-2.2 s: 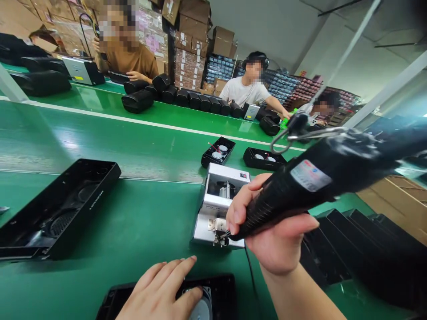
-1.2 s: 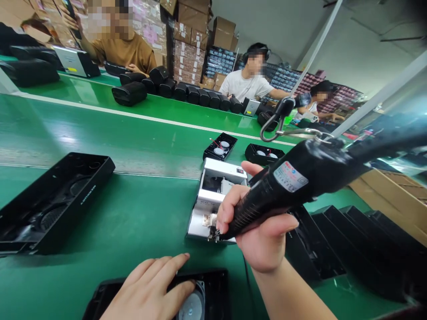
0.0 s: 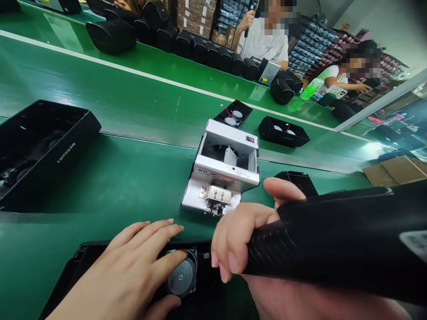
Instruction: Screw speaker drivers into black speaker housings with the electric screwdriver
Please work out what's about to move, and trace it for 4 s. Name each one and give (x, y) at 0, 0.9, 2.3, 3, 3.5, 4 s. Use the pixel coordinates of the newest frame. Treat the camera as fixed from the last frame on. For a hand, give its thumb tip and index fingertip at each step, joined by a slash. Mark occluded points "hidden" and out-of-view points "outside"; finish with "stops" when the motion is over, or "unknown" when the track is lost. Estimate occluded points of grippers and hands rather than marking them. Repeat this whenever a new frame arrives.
black electric screwdriver: (337, 242) (299, 226) hidden (340, 120) (329, 132) outside
left hand: (162, 284)/(186, 263) (169, 286)/(186, 262) (175, 284)/(186, 259) (180, 297)/(187, 261) (178, 291)/(187, 259) (179, 288)/(190, 262)

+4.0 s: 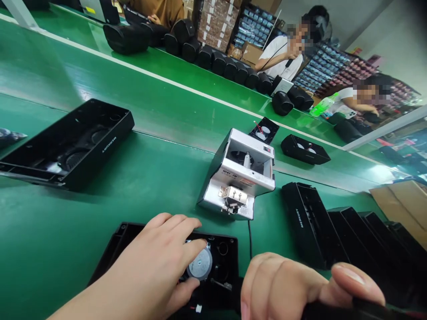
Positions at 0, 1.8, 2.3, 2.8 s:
left hand: (194, 274)/(206, 251) (199, 281)/(204, 256) (199, 282)/(203, 257) (198, 277)/(203, 251)

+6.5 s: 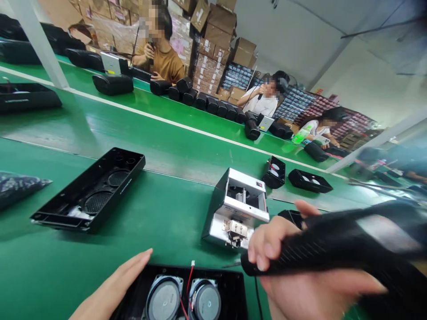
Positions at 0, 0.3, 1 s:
black electric screwdriver: (340, 242) (293, 260) (261, 259)
right hand: (392, 275)/(296, 201) (316, 311)/(255, 226) (263, 301)/(224, 232)

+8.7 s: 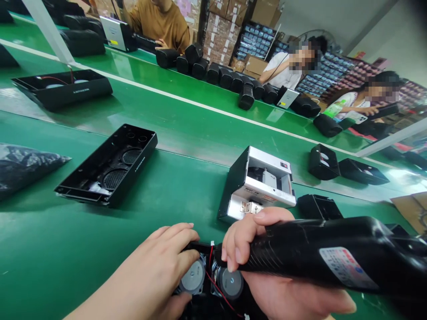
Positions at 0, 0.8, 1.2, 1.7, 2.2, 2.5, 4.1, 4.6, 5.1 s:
black electric screwdriver: (317, 254) (275, 270) (267, 247) (424, 207) hidden outside hidden outside (348, 239)
right hand: (369, 311)/(263, 223) outside/(235, 242) outside/(238, 234) unknown

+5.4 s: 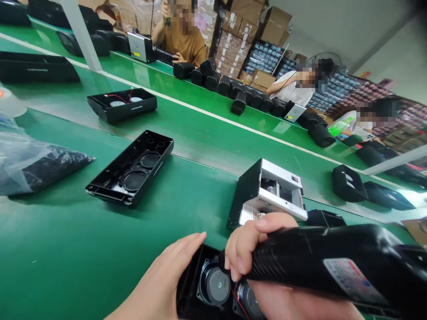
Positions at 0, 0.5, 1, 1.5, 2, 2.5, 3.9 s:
black electric screwdriver: (324, 261) (292, 253) (274, 258) hidden (410, 196) (412, 199) outside
left hand: outside/(201, 239) outside/(202, 240) outside/(202, 237) (197, 302)/(202, 233) (202, 269)/(204, 234) (199, 304)/(202, 230) outside/(204, 235)
right hand: (352, 306)/(262, 231) (333, 308)/(250, 227) (289, 306)/(234, 235) unknown

